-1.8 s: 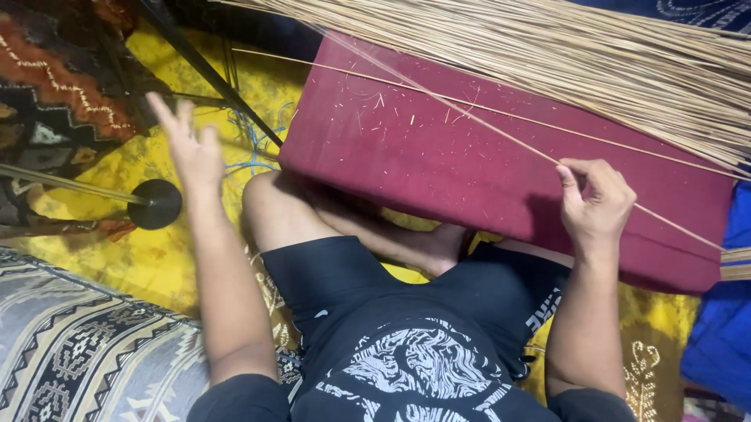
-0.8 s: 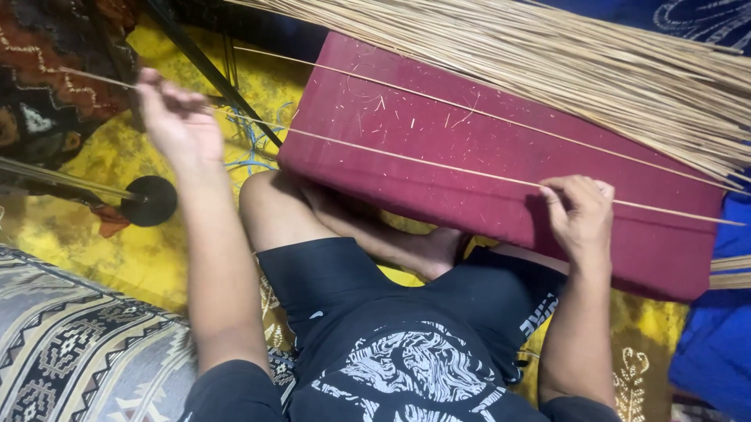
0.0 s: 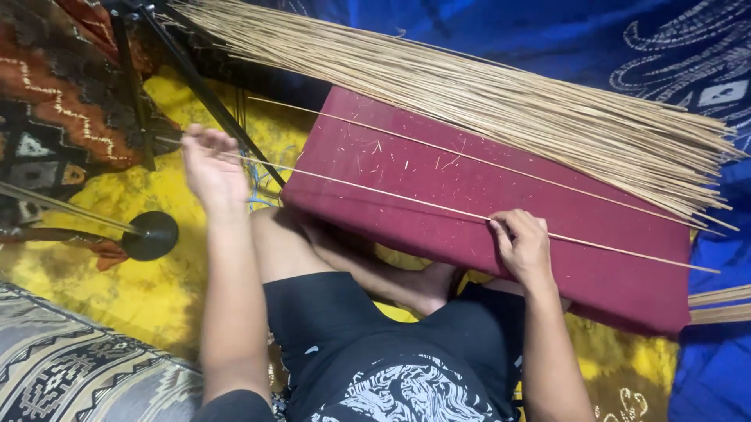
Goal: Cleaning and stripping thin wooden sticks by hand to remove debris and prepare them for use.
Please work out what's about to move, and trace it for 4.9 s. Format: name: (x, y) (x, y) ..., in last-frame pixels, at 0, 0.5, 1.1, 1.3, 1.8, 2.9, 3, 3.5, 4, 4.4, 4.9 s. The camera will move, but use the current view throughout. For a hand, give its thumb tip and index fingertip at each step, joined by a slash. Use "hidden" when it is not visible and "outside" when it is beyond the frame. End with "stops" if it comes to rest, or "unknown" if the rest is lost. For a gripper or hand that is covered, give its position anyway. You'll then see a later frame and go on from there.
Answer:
long thin wooden stick: (428, 205) (393, 192) (370, 182) (362, 181) (351, 183) (403, 186) (402, 185) (394, 186) (396, 194) (426, 205) (429, 206)
left hand: (179, 138)/(192, 126) (412, 195)/(424, 193) (427, 196)/(433, 195) (420, 193)/(427, 190) (425, 195)/(431, 192) (401, 181)/(417, 184) (401, 181)/(418, 185) (405, 186)/(422, 189) (437, 212)/(439, 197) (436, 210)/(437, 203) (437, 210)/(440, 203)
right hand: (491, 222)/(488, 221) (477, 217)/(477, 215) (475, 212)/(473, 211) (478, 209)/(479, 207) (465, 204)/(464, 204) (490, 207)/(489, 207) (474, 203)/(474, 203) (462, 204)/(458, 203) (457, 211)/(453, 206) (447, 211)/(445, 211) (447, 208)/(447, 209)

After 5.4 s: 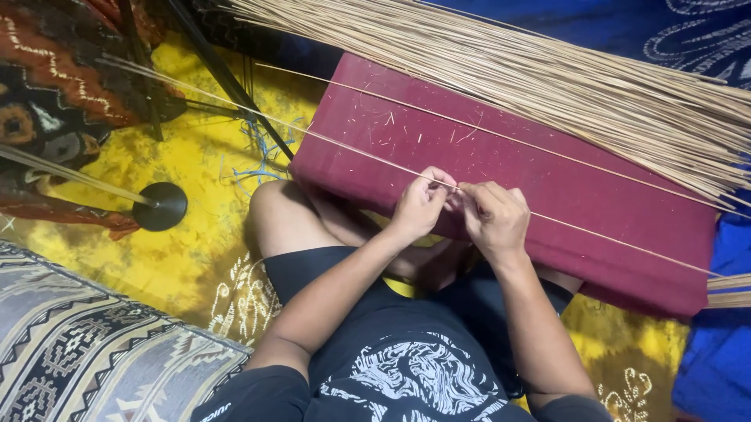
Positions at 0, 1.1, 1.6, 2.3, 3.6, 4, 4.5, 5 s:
long thin wooden stick: (428, 178) (386, 153) (404, 160) (419, 163) (423, 175) (425, 175) (428, 172) (438, 172)
left hand: (447, 188)/(455, 184) (349, 141)/(364, 140) (366, 152)/(366, 147) (368, 150)/(368, 144) (394, 166)/(399, 162) (394, 168)/(400, 164) (329, 143)/(340, 139) (369, 161)/(377, 158)
right hand: (463, 189)/(461, 189) (479, 190)/(476, 186) (485, 184)/(481, 181) (489, 183)/(486, 182) (422, 175)/(421, 177) (423, 172)/(422, 176) (435, 177)/(430, 176) (403, 168)/(399, 166)

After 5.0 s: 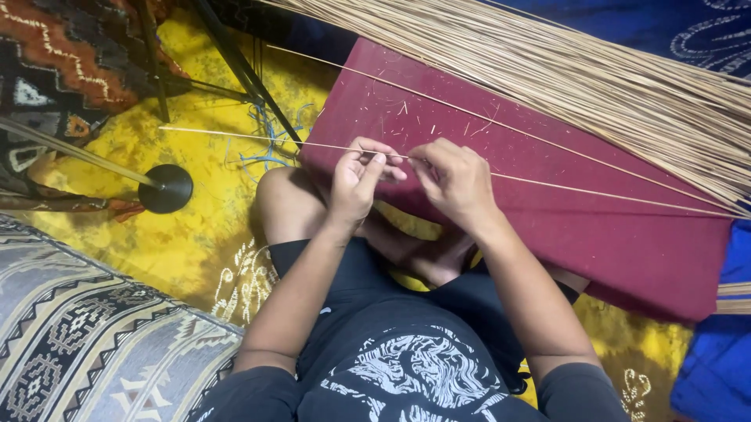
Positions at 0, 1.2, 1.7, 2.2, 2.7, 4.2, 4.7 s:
long thin wooden stick: (452, 166) (456, 174) (460, 177) (462, 175) (460, 175) (376, 136) (333, 122)
left hand: (381, 153)/(390, 150) (394, 162)/(398, 158) (385, 160)/(389, 154) (381, 158)/(389, 150) (356, 140)/(370, 137) (342, 120)/(358, 124) (324, 113)/(332, 112)
right hand: (416, 161)/(412, 159) (419, 162)/(420, 168) (423, 165)/(420, 170) (425, 163)/(421, 166) (428, 167)/(423, 165) (537, 196)/(521, 188) (580, 204)/(574, 200)

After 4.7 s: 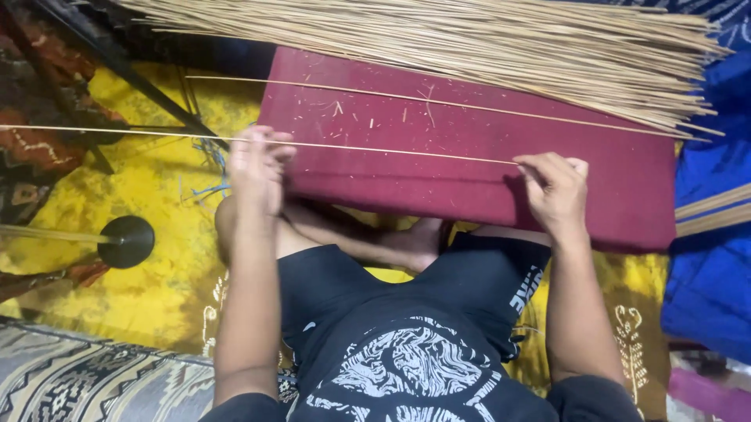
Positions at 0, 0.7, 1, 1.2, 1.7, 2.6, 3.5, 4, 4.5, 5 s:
long thin wooden stick: (261, 142) (259, 143) (271, 178) (284, 196) (334, 177) (376, 174) (421, 162) stops
left hand: (252, 134)/(260, 131) (371, 163)/(386, 168) (377, 172)/(399, 200) (434, 207)/(448, 207) (498, 178)/(497, 176) (512, 173)/(516, 178) (461, 162)/(461, 167) (456, 167)/(457, 168) stops
right hand: (521, 166)/(514, 164) (519, 186)/(510, 185) (534, 184)/(531, 179) (539, 187)/(540, 181) (604, 179)/(605, 170) (595, 174)/(591, 169) (606, 162)/(617, 156) (568, 162)/(590, 150) (532, 163)/(562, 150) (505, 156)/(521, 145)

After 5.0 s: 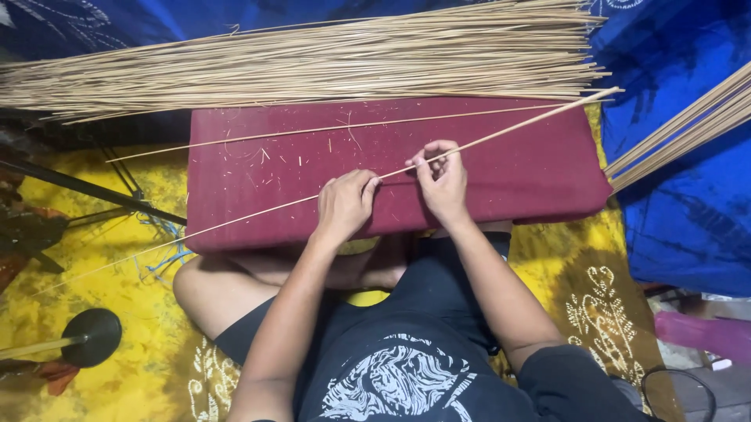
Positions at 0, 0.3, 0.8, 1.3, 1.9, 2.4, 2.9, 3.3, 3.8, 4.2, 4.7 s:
long thin wooden stick: (340, 190) (412, 167) (419, 165) (427, 164) (418, 165) (440, 155) (455, 150) (461, 149) (455, 148) (453, 154) (451, 156)
left hand: (374, 180)/(377, 183) (328, 185)/(329, 195) (320, 189)/(319, 199) (331, 189)/(327, 201) (342, 191)/(343, 200) (325, 187)/(327, 196) (344, 183)/(345, 191) (349, 188)/(350, 193) (325, 196)/(325, 199) (319, 198)/(321, 202) (267, 196)/(269, 202)
right hand: (419, 160)/(430, 147) (486, 146)/(503, 133) (460, 151)/(473, 138) (448, 152)/(459, 141) (438, 154)/(445, 142) (449, 149)/(457, 139) (419, 154)/(423, 146) (402, 161)/(402, 153) (393, 166)/(391, 160) (389, 167)/(386, 162) (401, 162)/(389, 164)

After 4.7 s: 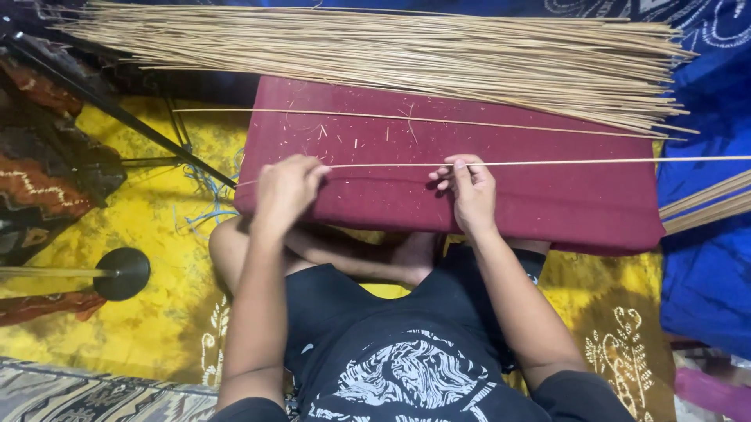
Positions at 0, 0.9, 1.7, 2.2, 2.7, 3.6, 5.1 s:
long thin wooden stick: (516, 163) (492, 169) (485, 168) (487, 170) (485, 169) (465, 175) (486, 181)
left hand: (323, 169)/(322, 175) (272, 177)/(277, 175) (251, 180)/(252, 182) (252, 179)/(251, 182) (249, 182)/(252, 182) (331, 172)/(327, 176) (317, 180)/(317, 177)
right hand: (461, 159)/(448, 159) (457, 162)/(445, 158) (459, 160)/(447, 158) (458, 163)/(445, 160) (456, 162)/(443, 158) (439, 168)/(433, 159) (444, 166)/(434, 164)

